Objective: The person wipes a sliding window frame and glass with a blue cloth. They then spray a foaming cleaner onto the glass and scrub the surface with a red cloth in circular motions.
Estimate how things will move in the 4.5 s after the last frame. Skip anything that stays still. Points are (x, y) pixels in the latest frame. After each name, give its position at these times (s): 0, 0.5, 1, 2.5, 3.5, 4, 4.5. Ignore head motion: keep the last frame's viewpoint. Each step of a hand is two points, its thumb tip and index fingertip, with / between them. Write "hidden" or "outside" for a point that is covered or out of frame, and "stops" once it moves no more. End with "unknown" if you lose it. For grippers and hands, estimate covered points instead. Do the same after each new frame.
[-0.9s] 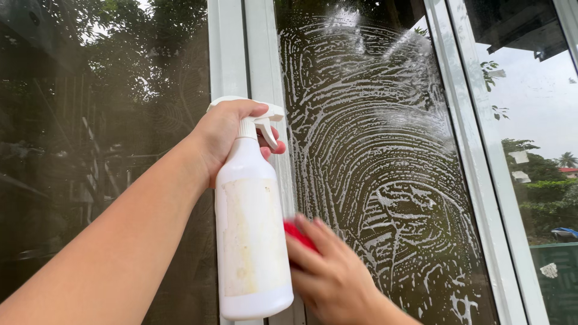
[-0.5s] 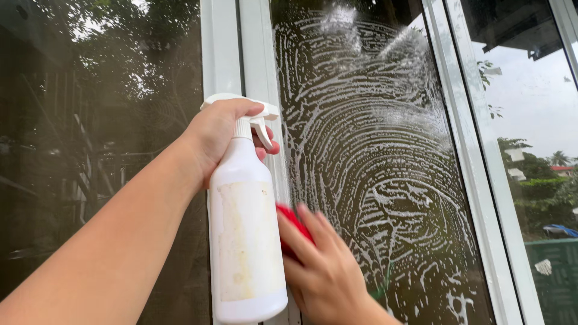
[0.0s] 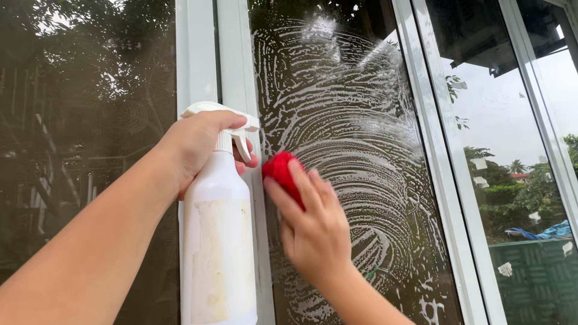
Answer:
white spray bottle: (218, 226) (226, 229) (230, 239) (242, 289) (250, 294) (254, 295) (268, 285)
red scrubbing cloth: (284, 176) (353, 155) (369, 219) (382, 195) (435, 209) (428, 202) (478, 233)
left hand: (242, 116)/(249, 134) (244, 115)/(251, 130) (249, 125)/(251, 136) (265, 172)/(269, 191) (269, 179)/(261, 198) (279, 184)/(275, 204) (290, 180)/(285, 197)
right hand: (298, 205)/(288, 179) (356, 186)/(354, 160) (376, 247)/(372, 216) (371, 237)/(375, 208) (411, 235)/(419, 206) (399, 227)/(405, 195) (452, 247)/(460, 218)

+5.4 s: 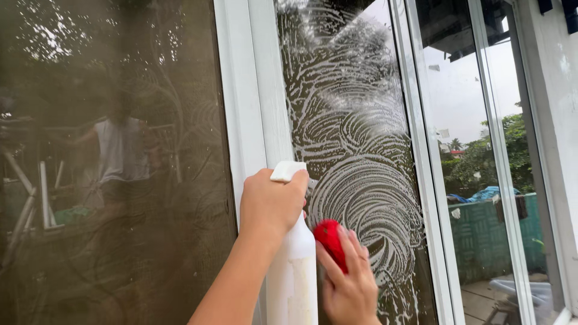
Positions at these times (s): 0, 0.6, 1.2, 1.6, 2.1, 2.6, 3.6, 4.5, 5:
red scrubbing cloth: (331, 241) (349, 257) (350, 237) (342, 216) (364, 181) (392, 173) (407, 224) (329, 227) (336, 193)
right hand: (332, 262)/(326, 238) (352, 273)/(344, 249) (346, 255)/(349, 229) (341, 245)/(338, 218) (359, 208)/(362, 185) (377, 189)/(385, 168) (388, 232)/(396, 208) (317, 245)/(318, 221) (332, 221)/(330, 195)

